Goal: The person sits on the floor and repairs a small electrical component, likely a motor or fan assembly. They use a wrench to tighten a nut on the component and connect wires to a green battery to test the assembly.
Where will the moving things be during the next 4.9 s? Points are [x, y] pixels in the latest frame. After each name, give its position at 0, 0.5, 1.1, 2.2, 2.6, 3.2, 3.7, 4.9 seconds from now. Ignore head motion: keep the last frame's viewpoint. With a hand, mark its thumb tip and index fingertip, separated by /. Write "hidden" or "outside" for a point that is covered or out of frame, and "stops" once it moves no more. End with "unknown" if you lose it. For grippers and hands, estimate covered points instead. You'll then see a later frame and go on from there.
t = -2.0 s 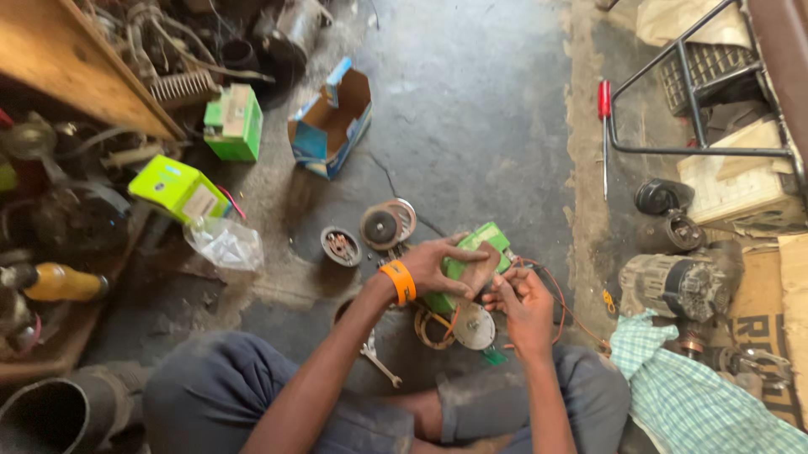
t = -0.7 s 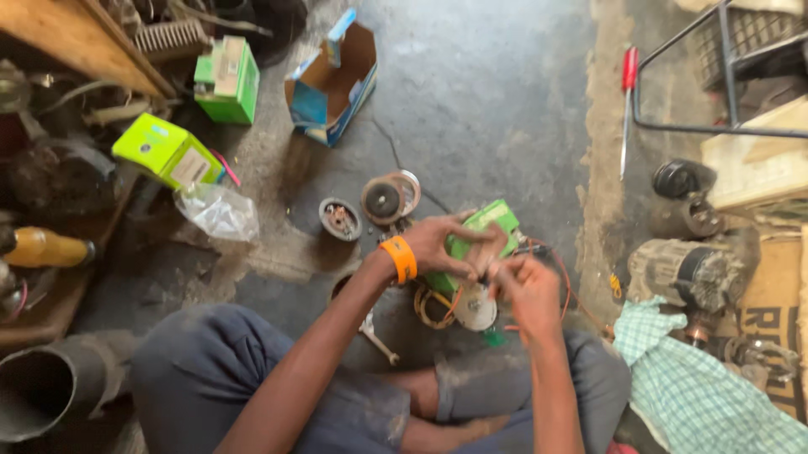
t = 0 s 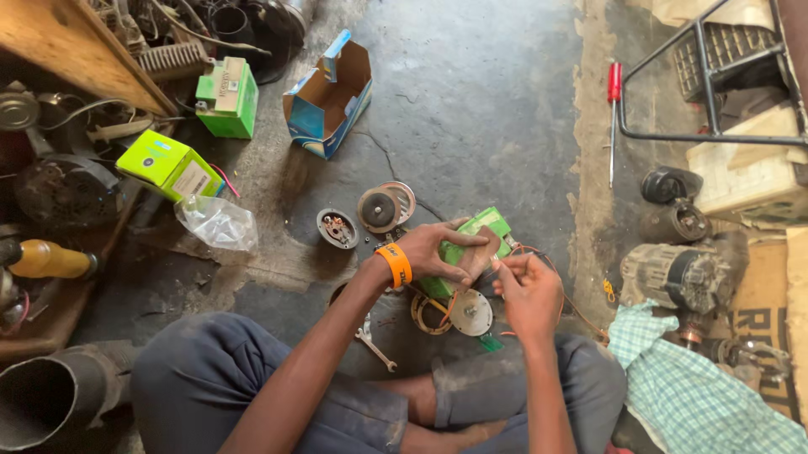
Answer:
brown sandpaper piece: [477, 256] [464, 252] [472, 250] [469, 243] [471, 242] [468, 240] [474, 249] [481, 253]
small metal contact strip: [492, 260] [485, 255] [476, 249] [476, 249] [476, 249] [476, 249] [476, 249] [489, 267]
left hand: [464, 290]/[486, 242] [450, 275]/[473, 232] [461, 273]/[483, 231] [455, 271]/[479, 226] [457, 271]/[480, 225] [452, 268]/[474, 222] [460, 279]/[481, 234] [466, 288]/[489, 243]
right hand: [496, 266]/[499, 267] [519, 274]/[521, 261] outside outside outside outside outside/[758, 444] [493, 273]/[495, 275]

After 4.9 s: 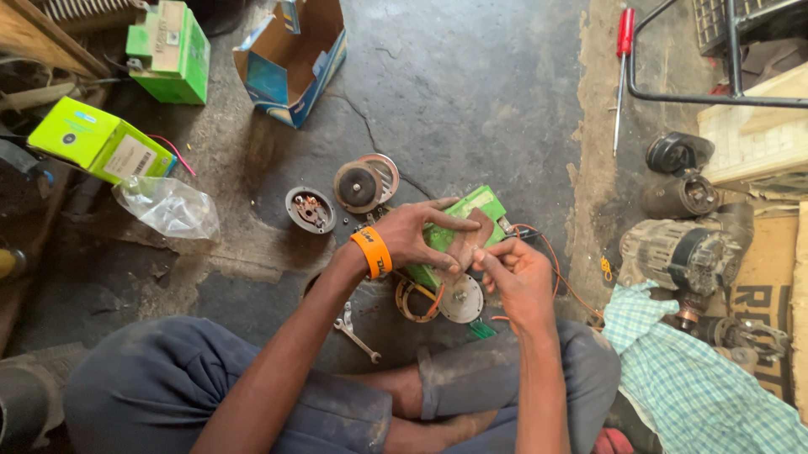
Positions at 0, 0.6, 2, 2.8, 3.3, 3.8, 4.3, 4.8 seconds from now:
small metal contact strip: [476, 253] [455, 272] [477, 249] [479, 252] [476, 251] [475, 257] [470, 256] [462, 263]
right hand: [480, 259]/[482, 262] [471, 263]/[472, 264] [476, 258]/[480, 253] [485, 253]/[483, 253] [481, 253]/[481, 250] [477, 258]/[477, 257] [476, 261]/[478, 260] [463, 262]/[465, 263]

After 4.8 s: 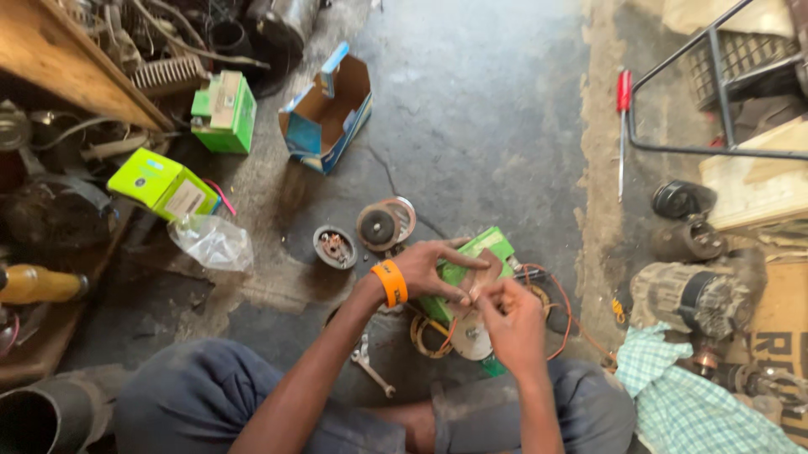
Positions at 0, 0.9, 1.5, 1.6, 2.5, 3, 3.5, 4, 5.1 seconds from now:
small metal contact strip: [476, 294] [494, 275] [496, 275] [486, 281] [484, 292] [493, 294] [489, 296] [471, 336] hidden
right hand: [477, 293]/[479, 294] [496, 289]/[496, 289] [503, 280]/[502, 274] [493, 285]/[492, 275] [481, 298]/[488, 279] [506, 294]/[507, 290] [500, 304]/[500, 295] [480, 342]/[474, 340] [358, 348]/[369, 338]

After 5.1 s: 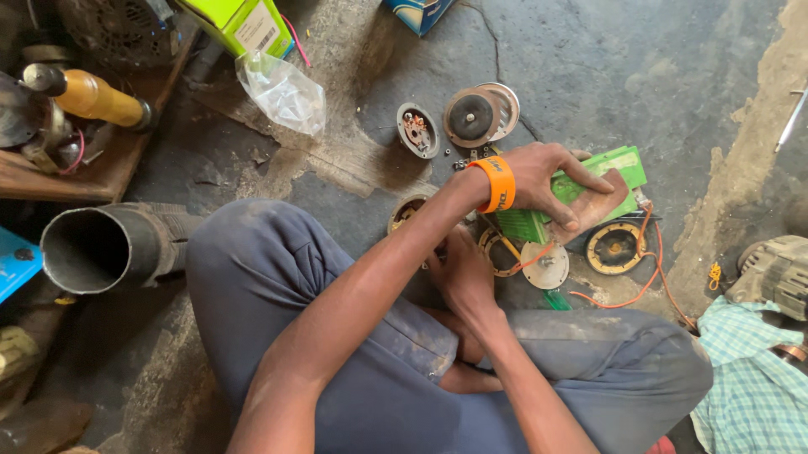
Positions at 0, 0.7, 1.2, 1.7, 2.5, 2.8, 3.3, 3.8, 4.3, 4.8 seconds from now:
small metal contact strip: hidden [661, 254] [633, 233] [612, 218] [578, 226] [576, 224] [601, 223] [588, 219] [580, 224] [574, 230]
left hand: [565, 232]/[612, 190] [567, 235]/[611, 191] [561, 236]/[604, 189] [560, 235]/[602, 189] [560, 236]/[605, 188] [557, 238]/[611, 194] [555, 239]/[614, 199] [578, 223]/[614, 206] [567, 234]/[611, 203] [560, 234]/[608, 197]
right hand: [428, 250]/[441, 242] [673, 255]/[668, 250] [626, 223]/[626, 216] [625, 221]/[609, 216] [581, 228]/[564, 243] [595, 222]/[581, 249] [609, 224]/[595, 246] [597, 225]/[585, 249] [593, 230]/[581, 249] [585, 234]/[568, 253]

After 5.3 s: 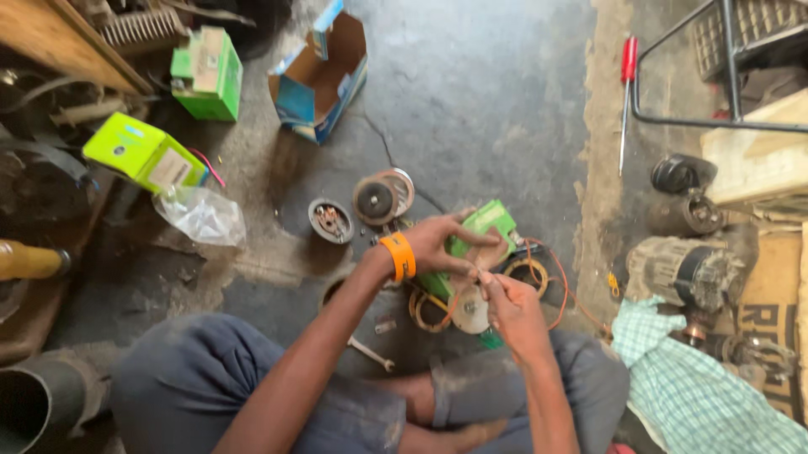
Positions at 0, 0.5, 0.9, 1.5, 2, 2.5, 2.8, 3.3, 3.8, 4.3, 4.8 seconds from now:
small metal contact strip: [478, 271] [492, 264] [502, 260] [483, 265] [501, 265] [502, 251] [493, 271] [474, 276] [486, 272] [512, 261] [497, 263]
left hand: [469, 276]/[500, 238] [472, 277]/[502, 238] [468, 277]/[502, 237] [472, 263]/[501, 243] [472, 284]/[504, 245] [468, 288]/[504, 247] [472, 286]/[505, 246] [467, 287]/[505, 245] [466, 288]/[503, 243] [486, 264]/[509, 242] [492, 264]/[514, 234]
right hand: [492, 264]/[489, 288] [502, 264]/[497, 287] [510, 264]/[501, 285] [492, 270]/[484, 291] [497, 267]/[490, 290] [505, 271]/[498, 290] [501, 266]/[494, 286] [494, 272]/[487, 292] [490, 272]/[489, 298] [519, 265]/[511, 287] [508, 262]/[504, 288]

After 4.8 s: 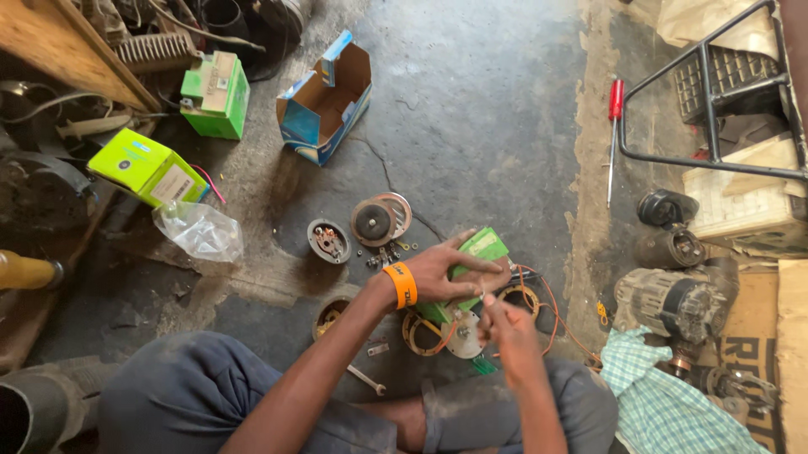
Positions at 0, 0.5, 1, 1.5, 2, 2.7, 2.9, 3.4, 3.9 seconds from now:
small metal contact strip: [484, 294] [483, 293] [484, 293] [485, 298] [485, 294] [511, 281] [505, 282] [497, 288] [487, 290]
left hand: [478, 294]/[500, 266] [477, 299]/[502, 264] [476, 302]/[501, 266] [470, 304]/[499, 270] [473, 306]/[499, 268] [464, 275]/[463, 270] [462, 289]/[466, 284] [467, 298]/[496, 261] [470, 301]/[500, 272]
right hand: [494, 293]/[490, 319] [497, 290]/[486, 309] [497, 289]/[492, 316] [493, 288]/[486, 316] [497, 294]/[496, 323] [515, 291]/[499, 303] [512, 291]/[497, 298] [507, 295]/[494, 293] [494, 292]/[483, 299]

